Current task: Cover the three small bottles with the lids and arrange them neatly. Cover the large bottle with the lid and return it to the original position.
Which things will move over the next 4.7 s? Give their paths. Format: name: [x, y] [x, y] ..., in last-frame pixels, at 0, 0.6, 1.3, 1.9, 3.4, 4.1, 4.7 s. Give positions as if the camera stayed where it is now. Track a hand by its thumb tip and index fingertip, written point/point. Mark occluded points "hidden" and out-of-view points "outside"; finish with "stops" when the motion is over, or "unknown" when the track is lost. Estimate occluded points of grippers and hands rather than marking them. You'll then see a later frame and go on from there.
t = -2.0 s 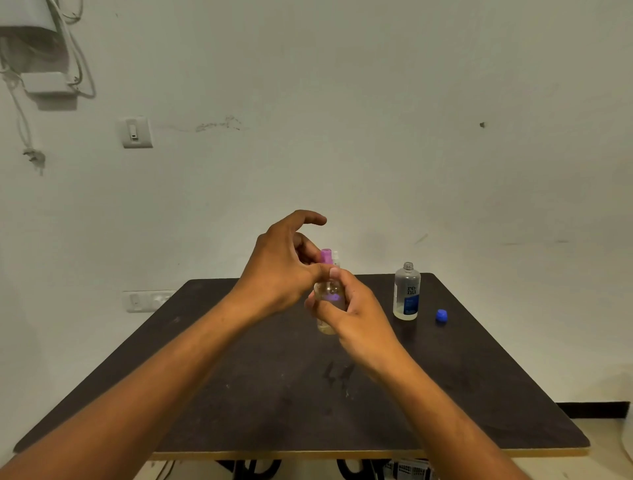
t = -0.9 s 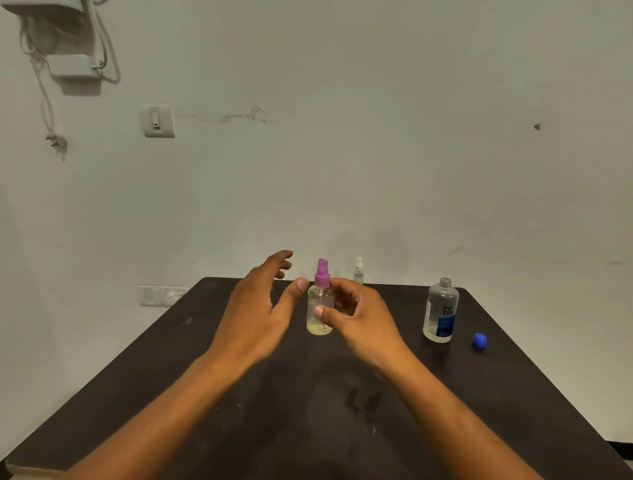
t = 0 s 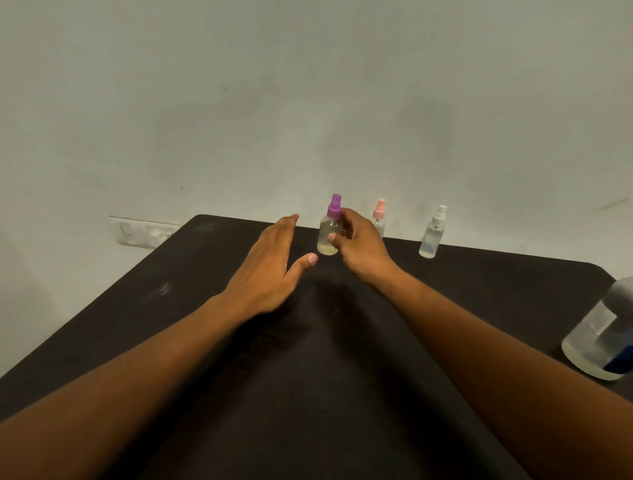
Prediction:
large clear bottle with blue label: [605, 335] [605, 335] [605, 335] [605, 335] [606, 320] outside outside
left hand: [314, 252]/[294, 211] [310, 251]/[293, 214] [307, 258]/[287, 218] [446, 392]/[389, 283] [579, 360]/[535, 287] outside outside
right hand: [332, 236]/[330, 217] [323, 233]/[322, 219] [321, 235]/[336, 215] [485, 422]/[513, 328] [587, 320]/[630, 294] outside outside

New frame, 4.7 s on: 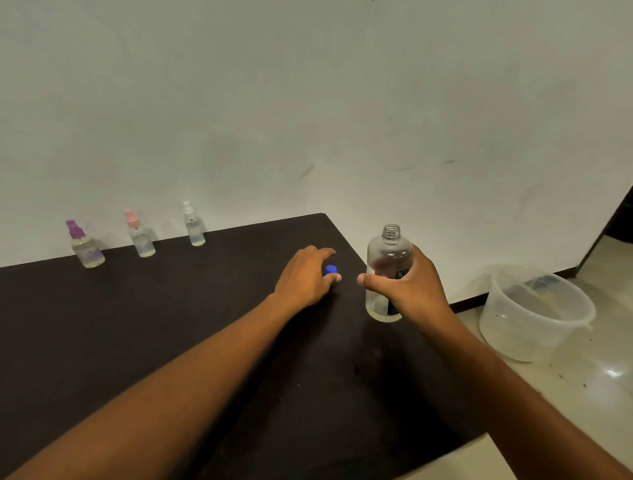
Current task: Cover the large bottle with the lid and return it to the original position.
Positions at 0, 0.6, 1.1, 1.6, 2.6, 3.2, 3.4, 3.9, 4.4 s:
large clear bottle with blue label: [389, 274] [338, 292] [219, 327] [202, 328] [35, 349] [51, 341] [41, 359] [57, 343] [54, 350]
blue bottle cap: [330, 270] [283, 259] [156, 249] [132, 260] outside outside outside outside outside
left hand: [339, 275]/[332, 249] [291, 266]/[293, 253] [167, 259]/[172, 248] [157, 267]/[154, 250] outside outside outside outside outside
right hand: [360, 276]/[380, 248] [302, 302]/[326, 259] [154, 358]/[187, 287] [127, 358]/[171, 286] outside outside outside outside outside

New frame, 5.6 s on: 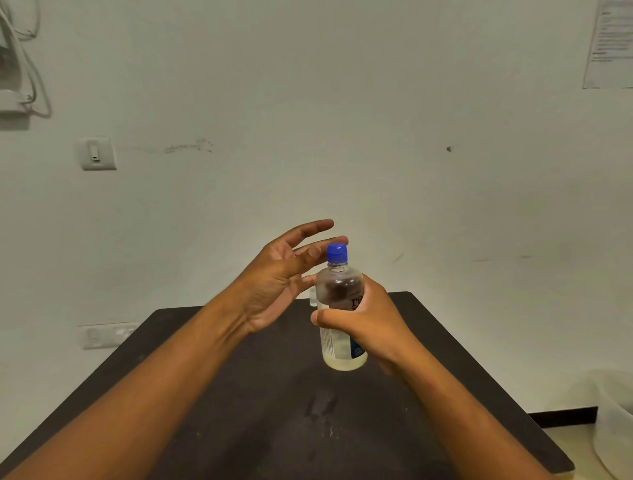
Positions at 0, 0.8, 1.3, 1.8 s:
large clear bottle with blue label: [341, 316] [359, 299] [359, 285] [357, 282]
blue bottle cap: [337, 253] [359, 263] stops
left hand: [324, 250]/[332, 229] [321, 293]/[314, 277] [320, 301]/[311, 281] [318, 306]/[311, 285]
right hand: [313, 313]/[325, 282] [345, 295]/[359, 279] [346, 282]/[360, 272] [346, 279]/[360, 271]

